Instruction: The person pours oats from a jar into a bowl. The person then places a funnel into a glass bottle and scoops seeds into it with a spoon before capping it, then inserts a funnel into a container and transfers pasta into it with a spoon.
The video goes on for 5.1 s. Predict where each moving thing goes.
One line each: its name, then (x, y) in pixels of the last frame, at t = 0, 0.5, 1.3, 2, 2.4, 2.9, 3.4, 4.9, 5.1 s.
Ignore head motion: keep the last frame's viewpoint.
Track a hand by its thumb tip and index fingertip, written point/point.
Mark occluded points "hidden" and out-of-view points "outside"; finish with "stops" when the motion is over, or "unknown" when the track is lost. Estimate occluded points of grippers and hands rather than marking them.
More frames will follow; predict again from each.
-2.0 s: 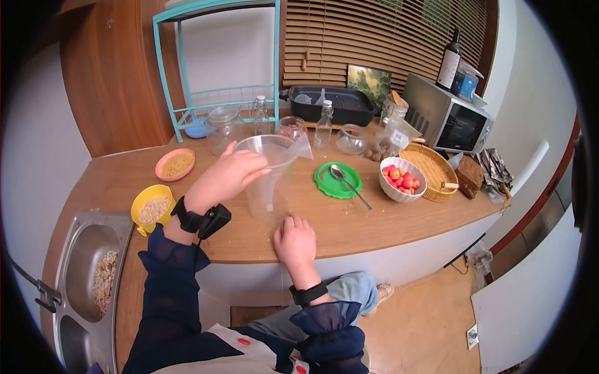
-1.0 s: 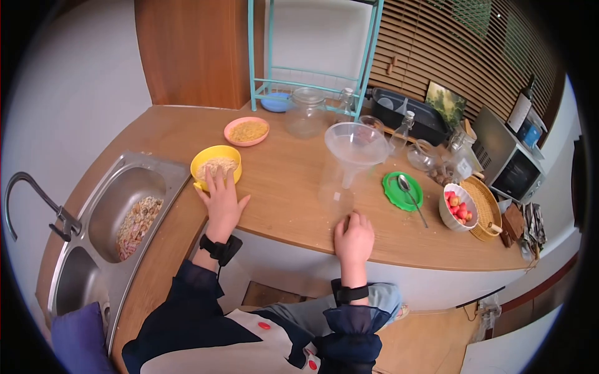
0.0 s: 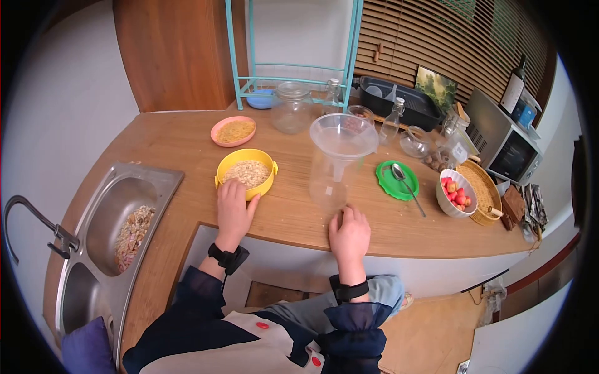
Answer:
yellow bowl of oats: (246, 173) (217, 165) (203, 163) stops
pink dish of pasta: (233, 131) (233, 131) (233, 130) (233, 131) (241, 136) (265, 143) (274, 157) stops
left hand: (257, 197)/(246, 188) (233, 189)/(220, 175) (278, 155)/(266, 132) (269, 152)/(255, 139) (280, 154)/(269, 147) (299, 175)/(287, 157) (296, 201)/(288, 176) (328, 182)/(312, 135) (344, 175)/(322, 131)
right hand: (339, 217)/(345, 212) (339, 218)/(345, 213) (339, 218)/(345, 215) (339, 218)/(346, 212) (339, 218)/(346, 212) (341, 216)/(346, 216) (354, 217)/(353, 205) (414, 217)/(408, 215) (422, 204)/(418, 203)

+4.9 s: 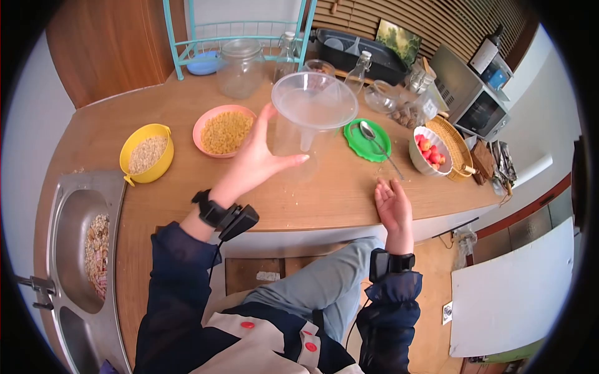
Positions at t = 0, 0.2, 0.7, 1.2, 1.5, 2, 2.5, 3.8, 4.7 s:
pink dish of pasta: (225, 131) (225, 131) (225, 131) (227, 131) (236, 129) (266, 121) (284, 127) (344, 159) (345, 168)
metal spoon: (379, 146) (379, 146) (369, 144) (357, 142) (353, 145) (338, 160) (361, 147) (341, 150) (356, 168)
large clear plastic funnel: (314, 105) (316, 102) (309, 128) stops
tall clear plastic container: (297, 150) (301, 148) (288, 163) (296, 176) stops
left hand: (300, 158)/(274, 102) (320, 148)/(285, 94) (309, 158)/(278, 104) (210, 136)/(196, 138) (208, 134)/(208, 139) (252, 124)/(255, 117) (268, 129)/(270, 118) (265, 113)/(279, 120) (251, 116)/(281, 112)
right hand: (393, 181)/(385, 179) (399, 166)/(393, 164) (408, 158)/(402, 149) (381, 160)/(368, 148) (362, 154)/(349, 142) (353, 169)/(340, 155) (383, 185)/(372, 170) (353, 186)/(350, 172) (362, 203)/(361, 191)

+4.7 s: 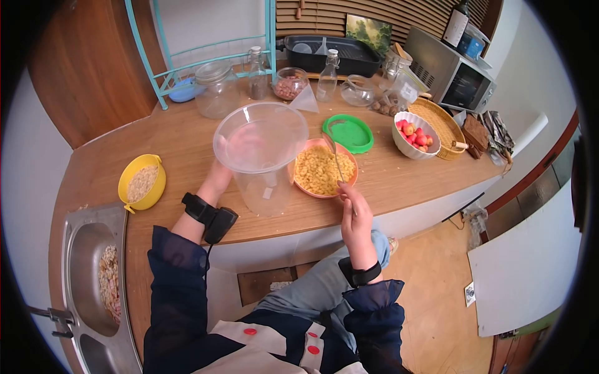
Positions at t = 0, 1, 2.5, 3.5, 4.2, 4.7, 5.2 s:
metal spoon: (337, 165) (361, 168) (361, 161) (363, 164) (369, 106) (317, 117) (316, 115)
tall clear plastic container: (265, 185) (260, 180) (252, 176) hidden hidden hidden hidden
left hand: (222, 135)/(253, 125) (256, 192)/(234, 110) (256, 188)/(208, 108) unknown
right hand: (346, 199)/(343, 187) (388, 188)/(379, 183) (404, 165)/(390, 164) (406, 167)/(393, 165) (436, 111)/(416, 108) (392, 110)/(366, 111) (393, 109)/(364, 111)

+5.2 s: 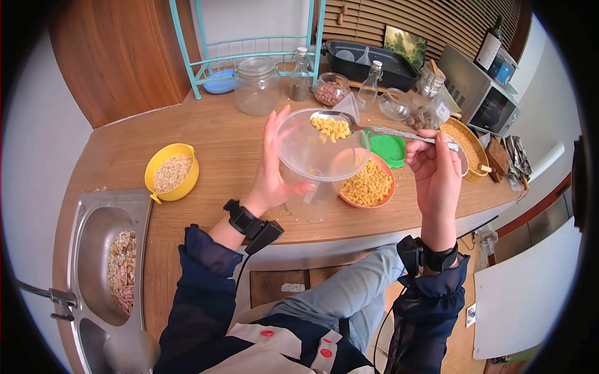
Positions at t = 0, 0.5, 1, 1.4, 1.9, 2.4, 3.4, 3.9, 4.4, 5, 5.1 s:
metal spoon: (376, 130) (375, 132) (374, 132) (373, 133) (376, 139) (406, 184) (396, 186) (400, 182) (400, 182) (401, 183) (407, 177)
right hand: (447, 135)/(421, 132) (443, 138)/(419, 135) (442, 140)/(417, 135) (441, 141)/(417, 137) (440, 159)/(415, 150) (424, 207)/(419, 201) (431, 195)/(420, 192) (438, 193)/(425, 188) (438, 194)/(426, 190) (441, 193)/(428, 190) (446, 189)/(433, 185)

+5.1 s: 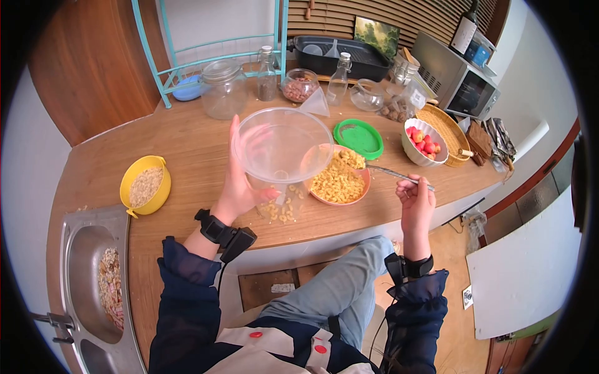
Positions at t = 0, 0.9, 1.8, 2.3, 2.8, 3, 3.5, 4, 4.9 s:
metal spoon: (382, 169) (350, 123) (342, 127) (343, 127) (344, 127) (345, 127) (344, 127) (345, 127) (372, 187)
right hand: (425, 178)/(411, 175) (419, 124)/(395, 122) (416, 130)/(390, 128) unknown

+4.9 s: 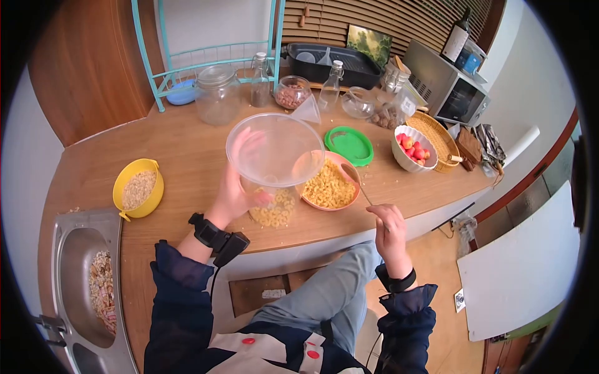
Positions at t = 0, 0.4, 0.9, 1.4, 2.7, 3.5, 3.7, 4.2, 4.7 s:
metal spoon: (362, 192) (368, 187) (364, 187) (361, 187) (366, 182) (361, 124) (338, 123) (337, 128) (341, 128)
right hand: (379, 216)/(374, 209) (402, 200)/(389, 197) (398, 193)/(385, 191) (393, 190)/(379, 189) (406, 190)/(393, 187) (430, 129)/(408, 126) (410, 125)/(386, 123) (407, 131)/(381, 129) (410, 135)/(384, 130)

